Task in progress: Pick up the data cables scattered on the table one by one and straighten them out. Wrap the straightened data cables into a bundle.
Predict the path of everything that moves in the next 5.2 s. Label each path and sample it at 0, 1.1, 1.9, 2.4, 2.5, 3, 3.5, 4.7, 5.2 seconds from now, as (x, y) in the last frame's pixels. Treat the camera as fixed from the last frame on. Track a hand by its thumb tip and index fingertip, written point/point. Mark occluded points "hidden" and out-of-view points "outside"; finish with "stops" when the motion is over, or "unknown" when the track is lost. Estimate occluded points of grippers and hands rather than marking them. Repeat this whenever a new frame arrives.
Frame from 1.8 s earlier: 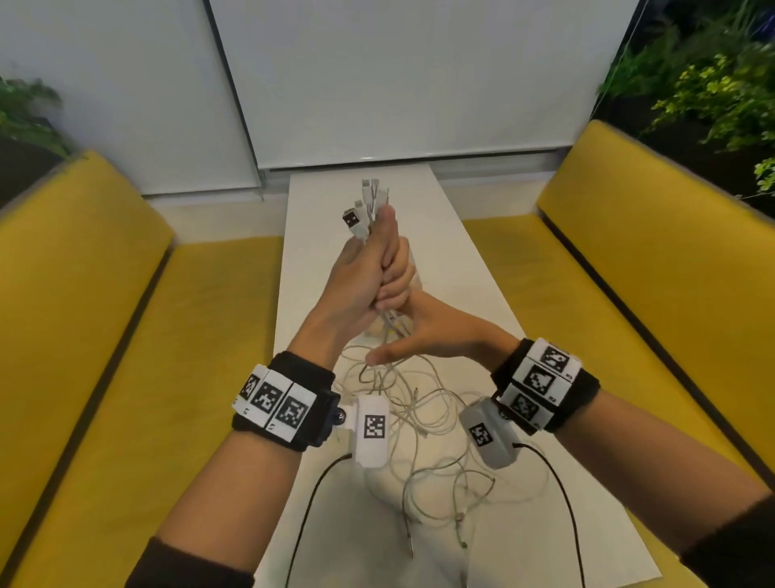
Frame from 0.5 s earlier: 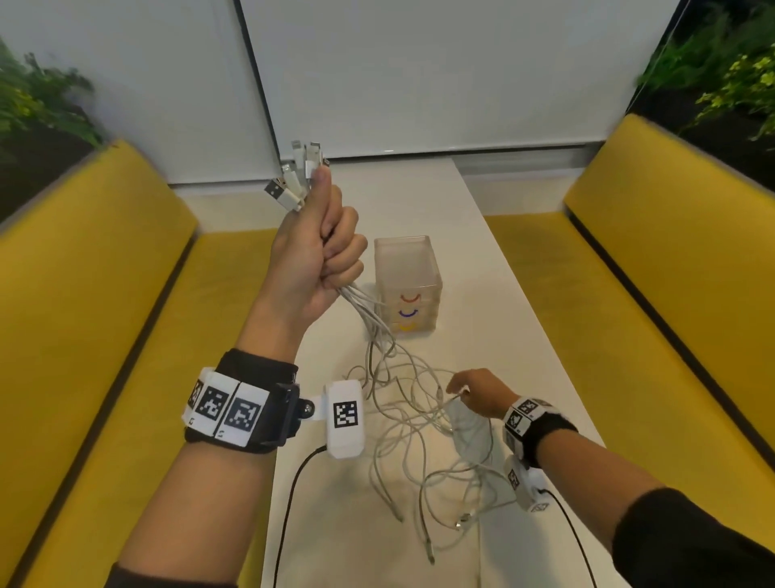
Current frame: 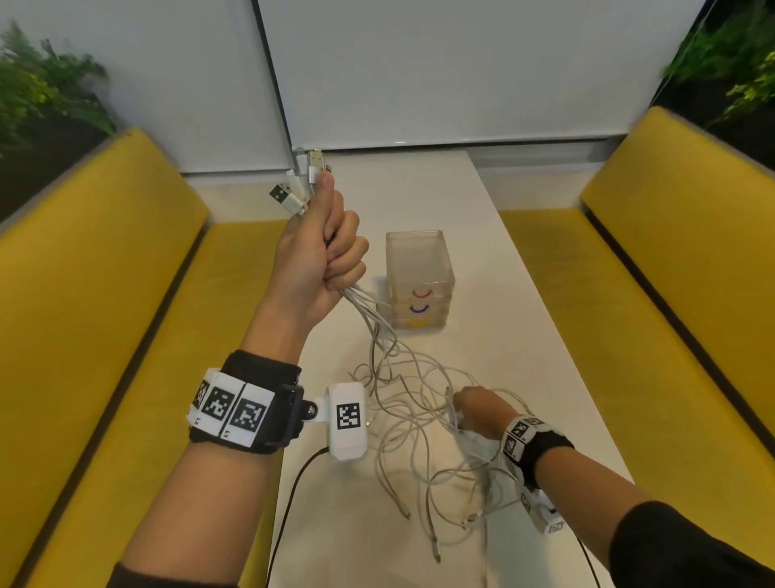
bundle of white data cables: (385, 339) (419, 351) (438, 311) (444, 290) (439, 281) (419, 265) (421, 258) (406, 273) (466, 269)
left hand: (324, 179)/(323, 236) (440, 239)/(448, 270) (422, 192)/(432, 249) (357, 141)/(372, 194) (323, 110)/(345, 163) (232, 26)/(274, 86) outside/(252, 52) (293, 67)/(321, 124) (423, 110)/(435, 161)
right hand: (459, 418)/(460, 412) (456, 273)/(451, 281) (408, 328)/(404, 276) (421, 306)/(446, 327) (427, 316)/(451, 336) (452, 362)/(488, 362) (466, 348)/(497, 360) (536, 388)/(518, 321) (428, 288)/(454, 295)

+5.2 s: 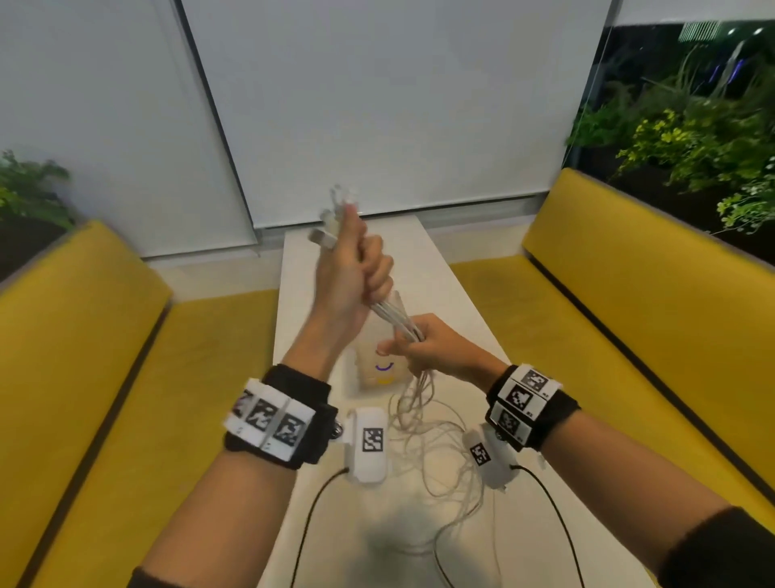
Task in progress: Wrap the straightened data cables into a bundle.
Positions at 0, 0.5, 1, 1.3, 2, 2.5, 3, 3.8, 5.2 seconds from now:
bundle of white data cables: (409, 330) (361, 305) (368, 313) (360, 315) (340, 336) (392, 325) (439, 387) (411, 353) (418, 364)
left hand: (353, 207)/(366, 246) (106, 83)/(149, 139) (128, 144)/(158, 192) (84, 141)/(121, 185) (165, 158)/(192, 200) (379, 213)/(384, 256) (455, 400)/(415, 408) (403, 306)/(409, 330) (441, 376)/(433, 381)
right hand: (381, 349)/(406, 353) (448, 393)/(478, 398) (489, 398)/(510, 402) (486, 419)/(512, 409) (512, 457)/(500, 405) (357, 345)/(359, 333) (414, 377)/(419, 379) (402, 316)/(399, 338) (419, 360)/(419, 357)

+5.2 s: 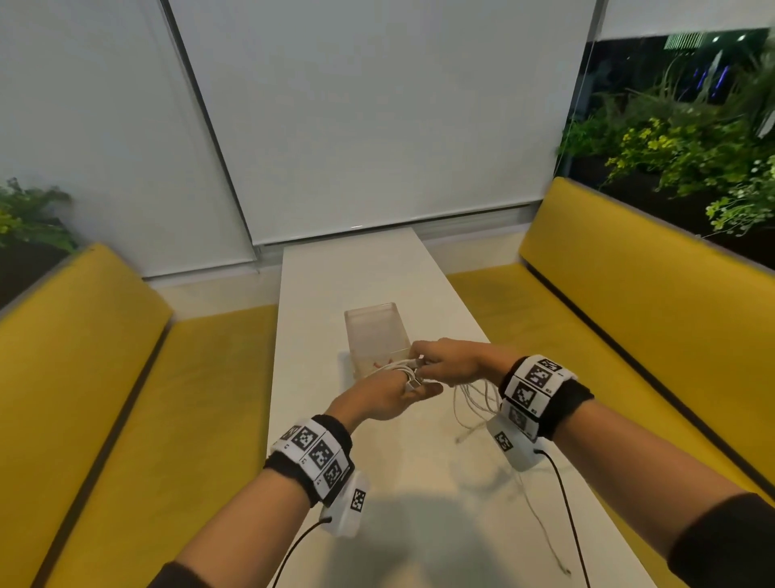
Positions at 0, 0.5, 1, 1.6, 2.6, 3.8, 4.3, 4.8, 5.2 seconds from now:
bundle of white data cables: (414, 376) (409, 340) (401, 330) (382, 310) (392, 319) (405, 365) (376, 321) (390, 316) (420, 373)
left hand: (437, 387)/(430, 392) (413, 313)/(425, 359) (393, 297)/(402, 320) (368, 269)/(380, 288) (388, 286)/(393, 305) (428, 374)/(431, 372) (384, 293)/(399, 318) (405, 284)/(409, 308) (440, 388)/(427, 401)
right hand: (415, 372)/(415, 369) (394, 341)/(401, 330) (394, 347)/(398, 322) (425, 369)/(424, 370) (382, 350)/(385, 354) (411, 356)/(417, 359) (390, 343)/(390, 363) (373, 395)/(397, 393) (417, 386)/(413, 398)

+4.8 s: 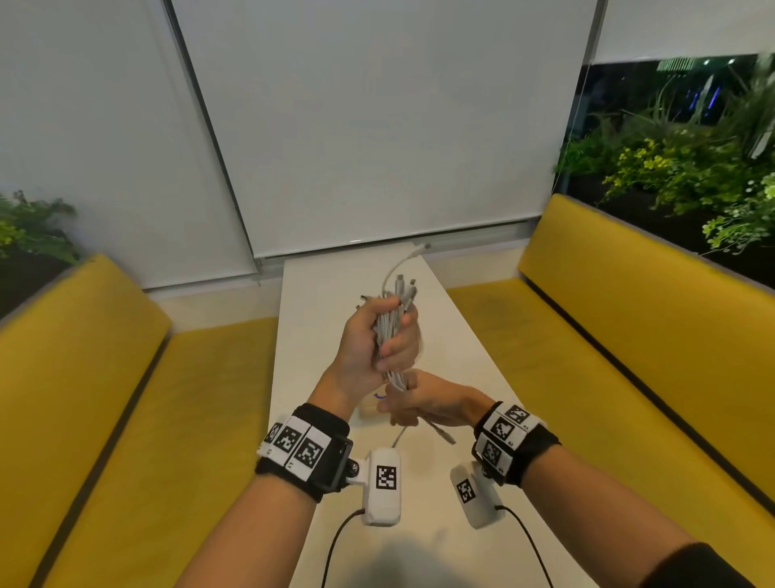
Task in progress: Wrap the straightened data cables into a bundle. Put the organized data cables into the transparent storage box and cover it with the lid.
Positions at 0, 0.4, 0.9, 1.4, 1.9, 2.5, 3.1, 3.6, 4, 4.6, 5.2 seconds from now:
bundle of white data cables: (392, 333) (422, 391) (421, 403) (410, 417) (426, 360) (455, 341) (441, 339) (430, 334) (409, 346) (402, 346) (359, 389)
left hand: (407, 301)/(412, 326) (442, 407)/(429, 421) (429, 433)/(408, 441) (423, 442)/(421, 439) (435, 401)/(438, 353) (470, 403)/(430, 334) (431, 336)/(438, 353) (410, 325)/(426, 345) (384, 325)/(384, 330) (368, 333)/(390, 347) (326, 366)/(338, 386)
right hand: (374, 413)/(398, 411) (418, 404)/(414, 416) (396, 367)/(381, 401) (385, 372)/(374, 390) (445, 326)/(423, 346) (484, 331)/(471, 340) (467, 338)/(451, 343) (451, 327)/(438, 334) (431, 341)/(417, 345) (415, 341)/(403, 350) (413, 383)/(404, 394)

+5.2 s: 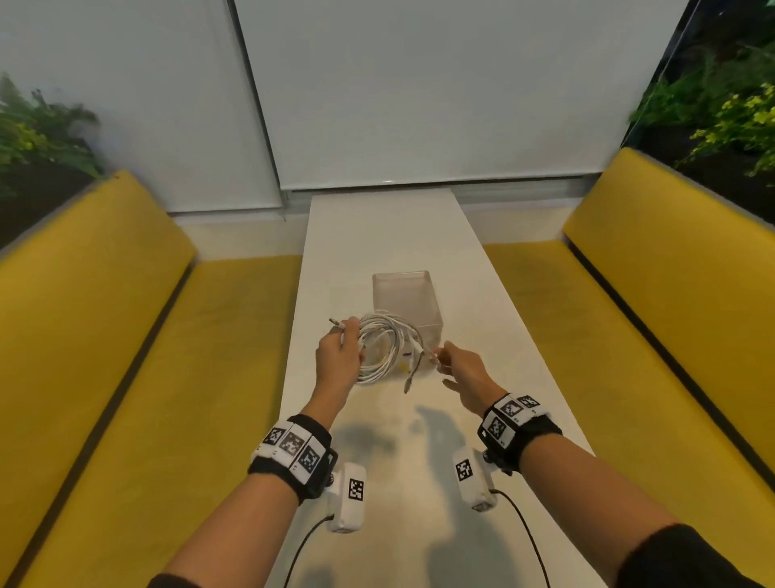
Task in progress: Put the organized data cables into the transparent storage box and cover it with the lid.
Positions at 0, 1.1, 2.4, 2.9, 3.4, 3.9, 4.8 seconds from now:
bundle of white data cables: (385, 347) (338, 375) (419, 351) (424, 354) (427, 356) (428, 354) (434, 348)
transparent storage box drawer: (407, 308) (401, 307) (424, 344) stops
left hand: (352, 318)/(363, 342) (317, 344)/(328, 356) (397, 325)/(397, 318) (414, 325)/(415, 315) (418, 326)/(417, 331) (432, 344)/(423, 337) (443, 354)/(431, 343)
right hand: (443, 346)/(431, 357) (403, 339)/(406, 349) (425, 383)/(426, 384) (423, 386)/(428, 383) stops

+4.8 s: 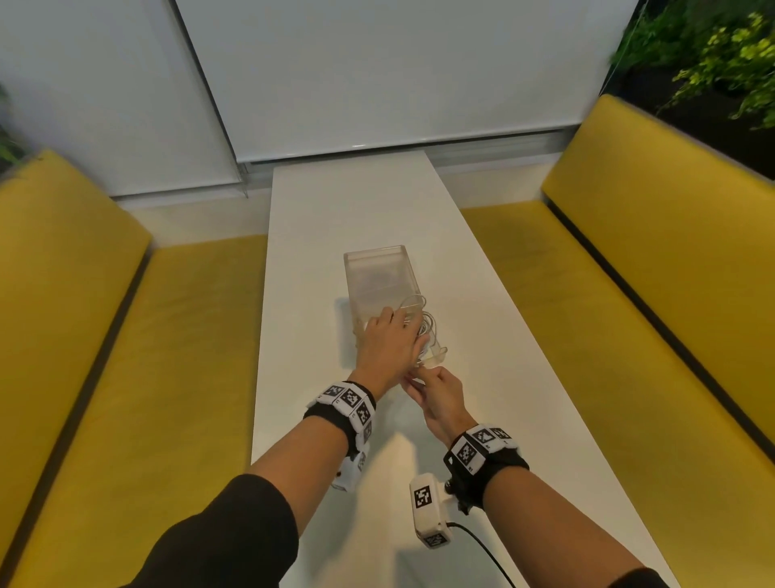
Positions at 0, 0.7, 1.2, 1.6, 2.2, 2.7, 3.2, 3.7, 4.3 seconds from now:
bundle of white data cables: (415, 331) (409, 331) (405, 330) (396, 330) (396, 325) (392, 322) stops
transparent storage box drawer: (404, 333) (403, 334) (402, 334) (401, 333) (401, 331) (395, 327) (393, 321) stops
left hand: (426, 337)/(412, 325) (408, 352)/(405, 342) (405, 360)/(438, 316) (389, 360)/(413, 323) (401, 348)/(412, 323) (396, 341)/(401, 336) (415, 343)/(399, 346) (430, 336)/(410, 339) (357, 316)/(351, 315)
right hand: (408, 371)/(414, 367) (406, 371)/(416, 373) (407, 369)/(417, 370) (404, 369)/(411, 370) (406, 368)/(403, 358) (403, 372)/(398, 364) (406, 353)/(396, 347) (425, 349)/(406, 342) (397, 352)/(402, 352)

